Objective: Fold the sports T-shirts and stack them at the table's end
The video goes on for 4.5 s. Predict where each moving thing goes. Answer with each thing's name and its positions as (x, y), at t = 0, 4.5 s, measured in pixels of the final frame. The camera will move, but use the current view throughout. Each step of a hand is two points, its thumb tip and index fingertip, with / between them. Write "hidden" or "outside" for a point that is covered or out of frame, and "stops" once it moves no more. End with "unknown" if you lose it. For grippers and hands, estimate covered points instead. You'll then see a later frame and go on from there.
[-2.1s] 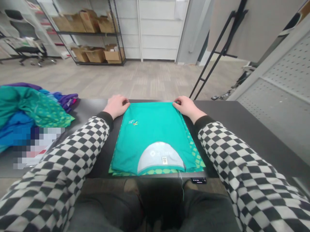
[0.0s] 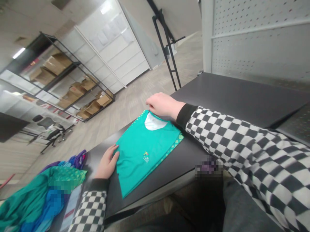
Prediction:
folded teal sports T-shirt: (144, 147) (203, 96)

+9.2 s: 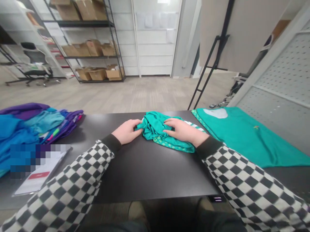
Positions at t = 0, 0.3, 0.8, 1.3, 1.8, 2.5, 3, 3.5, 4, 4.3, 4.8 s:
teal Suzhou Marathon T-shirt: (164, 131) (163, 136) (166, 143) (167, 139) (165, 136) (157, 136) (158, 136) (155, 135) (155, 138) (152, 149) (137, 148)
left hand: (146, 131)/(144, 128) (140, 117)/(140, 109) (143, 126)/(144, 126) (129, 118)/(129, 114) (124, 133)/(123, 135) (136, 130)/(136, 120) (149, 141)/(155, 140) (129, 123)/(133, 122) (134, 141)/(125, 149) (140, 130)/(137, 133) (116, 126)/(118, 121)
right hand: (163, 131)/(163, 128) (163, 121)/(162, 126) (162, 127)/(164, 128) (180, 114)/(178, 109) (177, 116)/(181, 122) (167, 138)/(164, 126) (173, 144)/(171, 142) (181, 128)/(169, 125) (182, 143)/(176, 147) (179, 132)/(172, 133) (174, 137)/(169, 129)

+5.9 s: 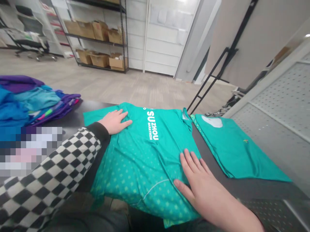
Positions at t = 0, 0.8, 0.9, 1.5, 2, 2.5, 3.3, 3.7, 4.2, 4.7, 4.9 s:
teal Suzhou Marathon T-shirt: (148, 155) (126, 153) (125, 153) (127, 154) (137, 153) (143, 152) (139, 156) (139, 155) (144, 151) (139, 150) (139, 150)
left hand: (132, 121)/(127, 112) (108, 114)/(103, 111) (111, 113)/(101, 110) (123, 120)/(121, 111) (121, 116)/(117, 108) unknown
right hand: (175, 182)/(177, 156) (174, 128)/(179, 121) (181, 126)/(187, 121) (180, 131)/(181, 122) (172, 131)/(176, 121) (177, 126)/(182, 119) (163, 117)/(167, 109) (159, 118)/(165, 111) (162, 119)/(166, 112) (180, 117)/(179, 110) (180, 117)/(179, 110)

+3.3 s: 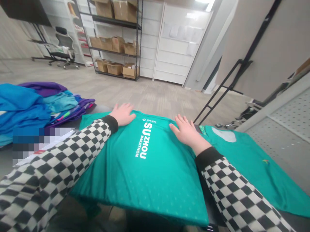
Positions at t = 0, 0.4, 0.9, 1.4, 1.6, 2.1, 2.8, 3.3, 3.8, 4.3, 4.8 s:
teal Suzhou Marathon T-shirt: (143, 164) (143, 164) (149, 160) (143, 158) (143, 158) (149, 159) (155, 165) (153, 162) (156, 165) (159, 162) (159, 161)
left hand: (135, 117)/(133, 109) (137, 118)/(136, 109) (129, 116)/(128, 109) (94, 116)/(92, 116) (100, 112)/(95, 110) (148, 111)/(142, 110) (86, 168)/(72, 183) (86, 200)/(84, 201) outside (110, 200)/(104, 205) (120, 217)/(109, 231)
right hand: (170, 126)/(175, 119) (166, 128)/(172, 120) (169, 129)/(174, 121) (188, 128)/(188, 121) (189, 128)/(187, 121) (188, 130)/(183, 123) (172, 136)/(166, 128) (146, 137)/(142, 133) (157, 131)/(154, 132) (166, 122)/(161, 120) (162, 125)/(159, 125)

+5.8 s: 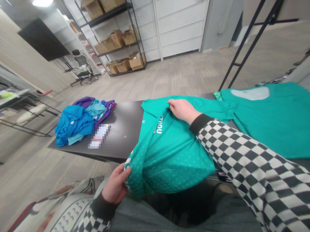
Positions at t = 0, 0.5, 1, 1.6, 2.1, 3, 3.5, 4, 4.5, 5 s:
teal Suzhou Marathon T-shirt: (172, 142) (176, 137) (178, 138) (179, 141) (179, 139) (166, 139) (164, 137) (163, 129) (166, 141) (167, 141)
left hand: (132, 166)/(135, 165) (138, 178)/(139, 172) (143, 109)/(147, 103) (145, 101)/(146, 101) (161, 114)/(156, 103) (159, 116)/(159, 106) (164, 117)/(166, 106) (200, 176)/(213, 153) (179, 125)/(188, 114) (158, 104)/(158, 95)
right hand: (171, 104)/(168, 105) (173, 107)/(169, 107) (175, 111)/(172, 112) (172, 112)/(173, 116) (170, 119)/(170, 108) (217, 102)/(221, 105) (210, 93)/(211, 94) (180, 107)/(181, 109) (184, 105)/(182, 107) (214, 103)/(217, 102)

